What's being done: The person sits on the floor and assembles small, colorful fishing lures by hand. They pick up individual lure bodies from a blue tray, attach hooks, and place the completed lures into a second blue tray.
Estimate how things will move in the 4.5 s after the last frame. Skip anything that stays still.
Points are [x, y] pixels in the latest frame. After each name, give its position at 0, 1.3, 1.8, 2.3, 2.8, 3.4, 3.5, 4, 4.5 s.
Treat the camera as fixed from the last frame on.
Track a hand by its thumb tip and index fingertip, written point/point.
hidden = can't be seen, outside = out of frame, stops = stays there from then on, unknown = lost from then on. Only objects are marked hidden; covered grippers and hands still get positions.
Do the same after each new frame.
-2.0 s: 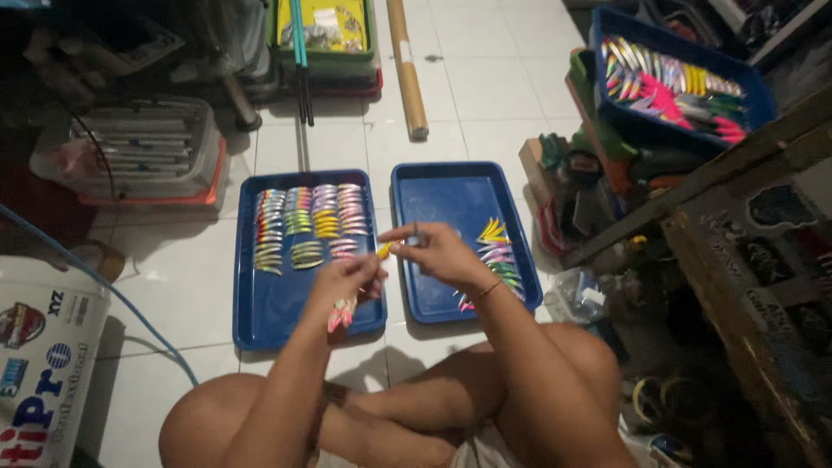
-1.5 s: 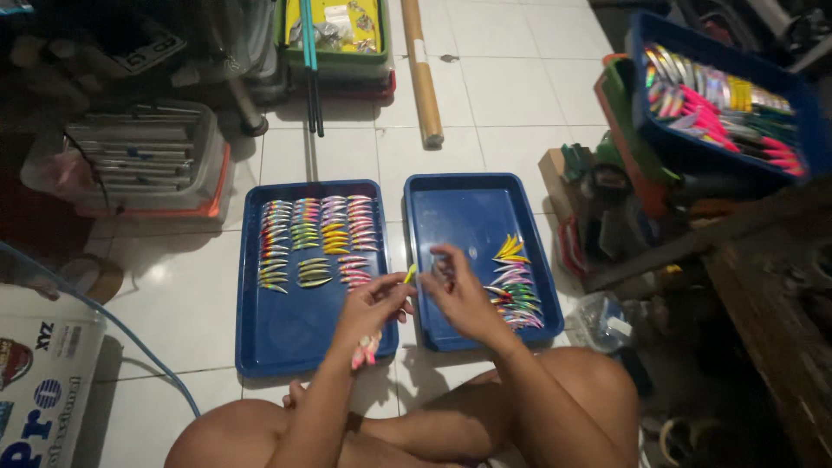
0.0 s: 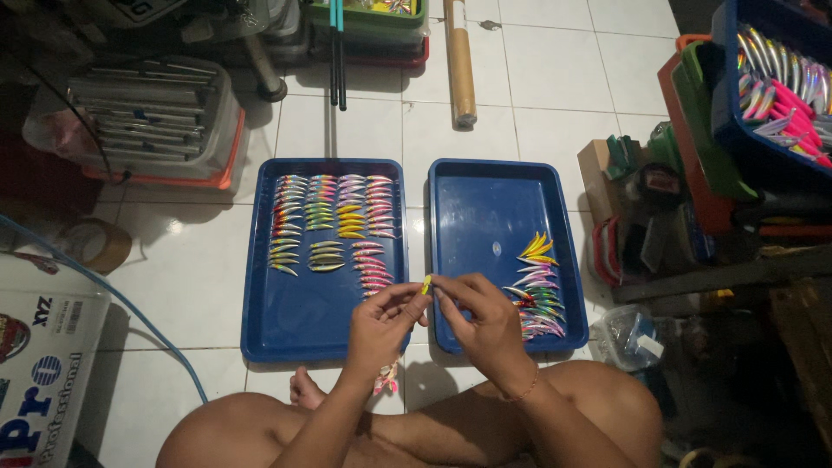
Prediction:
yellow and orange fishing lure: [425, 287] [422, 310] [423, 301] [424, 294] [434, 308] [423, 302] [422, 301] [422, 304] [413, 308]
small thin hand tool: hidden [466, 302] [461, 298] [465, 293] [481, 285] [496, 294] [478, 310] [488, 287] hidden
left hand: [428, 297]/[423, 285] [416, 306]/[428, 308] [420, 313]/[429, 309] [414, 296]/[427, 296] [428, 310]/[441, 299] [415, 306]/[431, 288] [416, 308]/[432, 291] [419, 312]/[431, 295] [405, 296]/[413, 293]
right hand: [437, 294]/[430, 279] [435, 314]/[433, 302] [435, 306]/[433, 311] [439, 288]/[435, 288] [458, 276]/[450, 286] [469, 269]/[463, 272] [459, 284]/[455, 283] [459, 270]/[452, 286] [364, 392]/[359, 386]

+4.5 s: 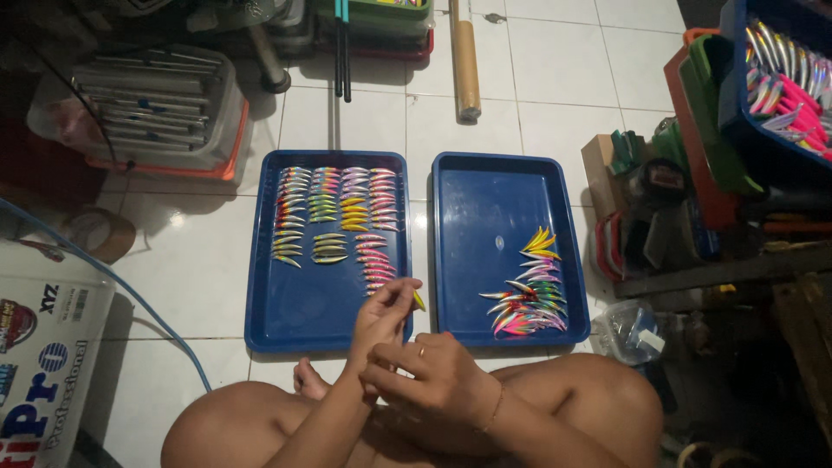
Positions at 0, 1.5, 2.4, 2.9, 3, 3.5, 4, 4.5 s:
yellow and orange fishing lure: [417, 299] [428, 311] [438, 305] [427, 315] stops
left hand: [409, 287]/[418, 284] [407, 314]/[415, 306] [431, 331]/[418, 330] [419, 318]/[411, 311] [415, 318]/[413, 312] [423, 326]/[400, 300] [412, 331]/[410, 317] [394, 309]/[391, 329]
right hand: [370, 379]/[366, 373] [447, 310]/[429, 298] [452, 311]/[440, 295] [441, 323]/[426, 310] [442, 320]/[428, 310] [450, 316]/[441, 300] [443, 324]/[430, 310] [447, 319]/[435, 305]

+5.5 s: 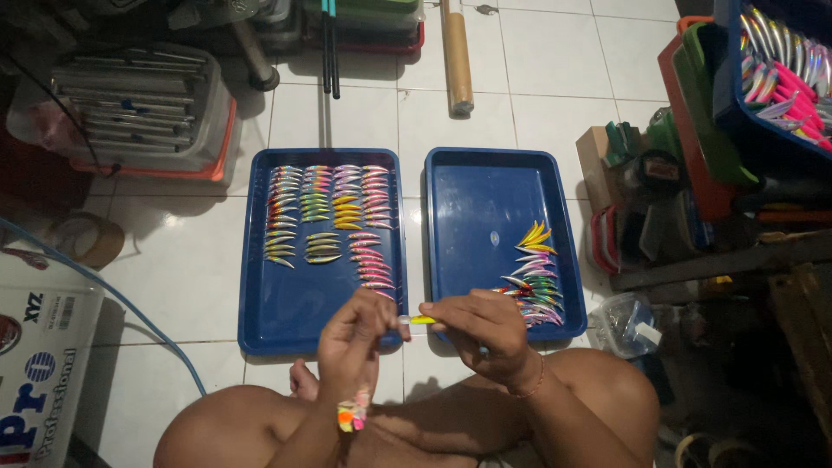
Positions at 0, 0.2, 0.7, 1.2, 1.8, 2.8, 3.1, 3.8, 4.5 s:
yellow and orange fishing lure: [421, 320] [422, 317] [424, 321] [423, 321] [418, 335] [421, 311] [422, 308] [420, 308] [332, 260]
left hand: [371, 311]/[379, 336] [405, 328]/[407, 308] [388, 326]/[386, 326] [409, 329]/[406, 321] [394, 313]/[394, 328] [409, 312]/[403, 309] [389, 301]/[393, 304] [409, 306]/[407, 304] [315, 268]/[318, 268]
right hand: [437, 321]/[425, 307] [436, 324]/[424, 309] [435, 327]/[423, 312] [435, 325]/[421, 313] [434, 328]/[419, 323] [431, 304]/[422, 322] [433, 301]/[428, 319] [426, 302]/[421, 319] [555, 228]/[554, 223]

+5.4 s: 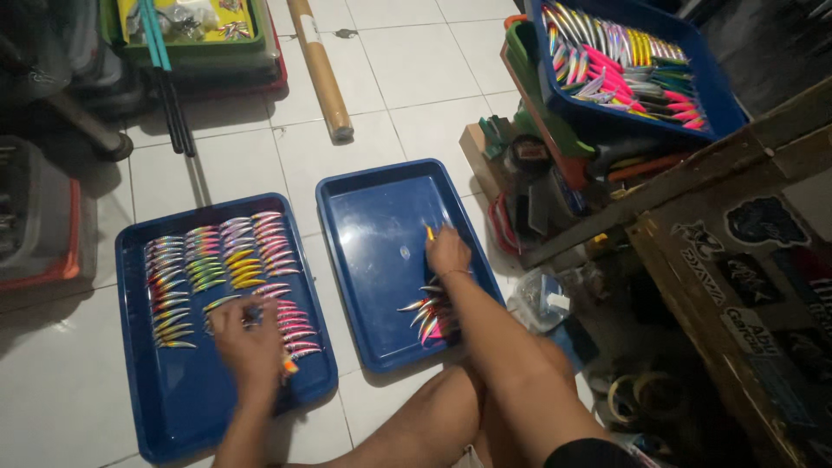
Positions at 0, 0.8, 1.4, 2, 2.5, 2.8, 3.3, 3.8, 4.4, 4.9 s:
yellow and orange fishing lure: [430, 234] [320, 331] [334, 328] [341, 330] [330, 334] [328, 340] [324, 350] [329, 339] [323, 341] [305, 338]
small thin hand tool: hidden [376, 328] hidden hidden hidden hidden hidden [386, 338] [388, 342] hidden
left hand: [270, 303]/[264, 302] [329, 342]/[322, 326] [333, 343]/[339, 326] [343, 346]/[343, 324] [319, 345]/[330, 332] [314, 347]/[325, 337] [308, 350]/[320, 354] [323, 331]/[314, 316] [322, 326]/[329, 324] [297, 328]/[307, 330]
right hand: [430, 238]/[439, 238] [334, 339]/[337, 337] [349, 330]/[341, 318] [355, 329]/[343, 312] [359, 323]/[341, 317] [364, 333]/[340, 325] [387, 296]/[375, 279] [346, 334]/[344, 335] [350, 337]/[350, 349] [373, 327]/[348, 307]

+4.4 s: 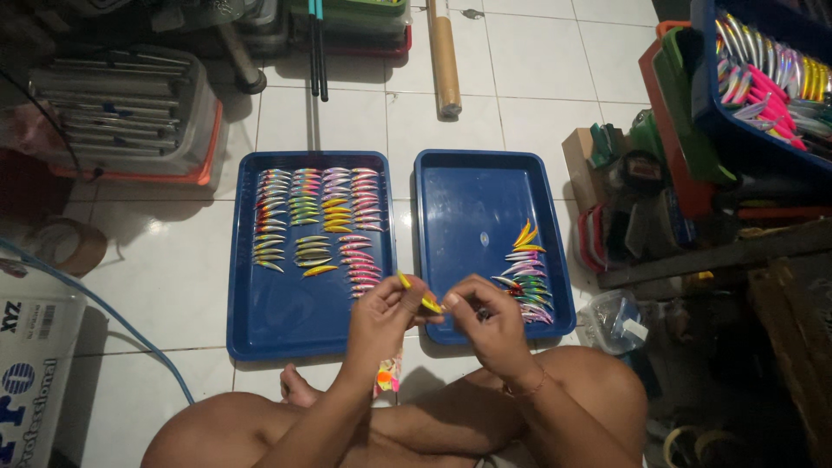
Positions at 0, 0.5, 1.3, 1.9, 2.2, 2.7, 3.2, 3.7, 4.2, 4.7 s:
yellow and orange fishing lure: [419, 295] [405, 287] [405, 287] [413, 288] [416, 290] [426, 304] [419, 302] [442, 304] [444, 299] [426, 309]
small thin hand tool: [482, 313] hidden hidden hidden hidden [478, 305] [507, 295] [535, 284] [508, 315] hidden
left hand: [421, 281]/[423, 282] [402, 276]/[406, 281] [415, 285]/[413, 287] [424, 293]/[425, 287] [422, 289]/[421, 277] [431, 300]/[435, 278] [425, 290]/[435, 292] [440, 310]/[451, 292] [442, 309]/[443, 287] [423, 292]/[432, 288]
right hand: [447, 298]/[443, 309] [478, 293]/[452, 270] [447, 309]/[433, 294] [447, 309]/[436, 296] [437, 312]/[437, 291] [439, 312]/[436, 321] [453, 289]/[447, 291] [501, 264]/[495, 261] [470, 283]/[470, 280] [394, 374]/[383, 359]

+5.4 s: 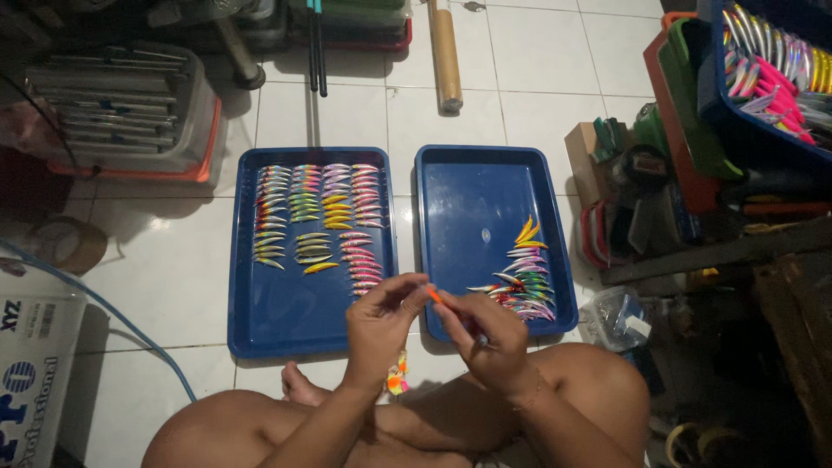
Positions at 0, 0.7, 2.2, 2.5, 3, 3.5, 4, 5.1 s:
yellow and orange fishing lure: [434, 296] [432, 302] [366, 241] [322, 265] [330, 275] [325, 277] stops
yellow and orange fishing lure: hidden hidden hidden hidden hidden [504, 203] [395, 286] [416, 283]
left hand: [427, 292]/[425, 278] [386, 270]/[392, 306] [344, 249]/[341, 247] [309, 272]/[311, 273] [312, 281]/[307, 284] [375, 264]/[370, 245] [395, 297]/[402, 279] [417, 296]/[418, 288]
right hand: [438, 315]/[441, 302] [437, 322]/[443, 308] [462, 268]/[458, 259] [574, 202]/[588, 190] [529, 223]/[541, 227] [514, 204]/[514, 201] [399, 286]/[404, 250] [436, 294]/[426, 268]

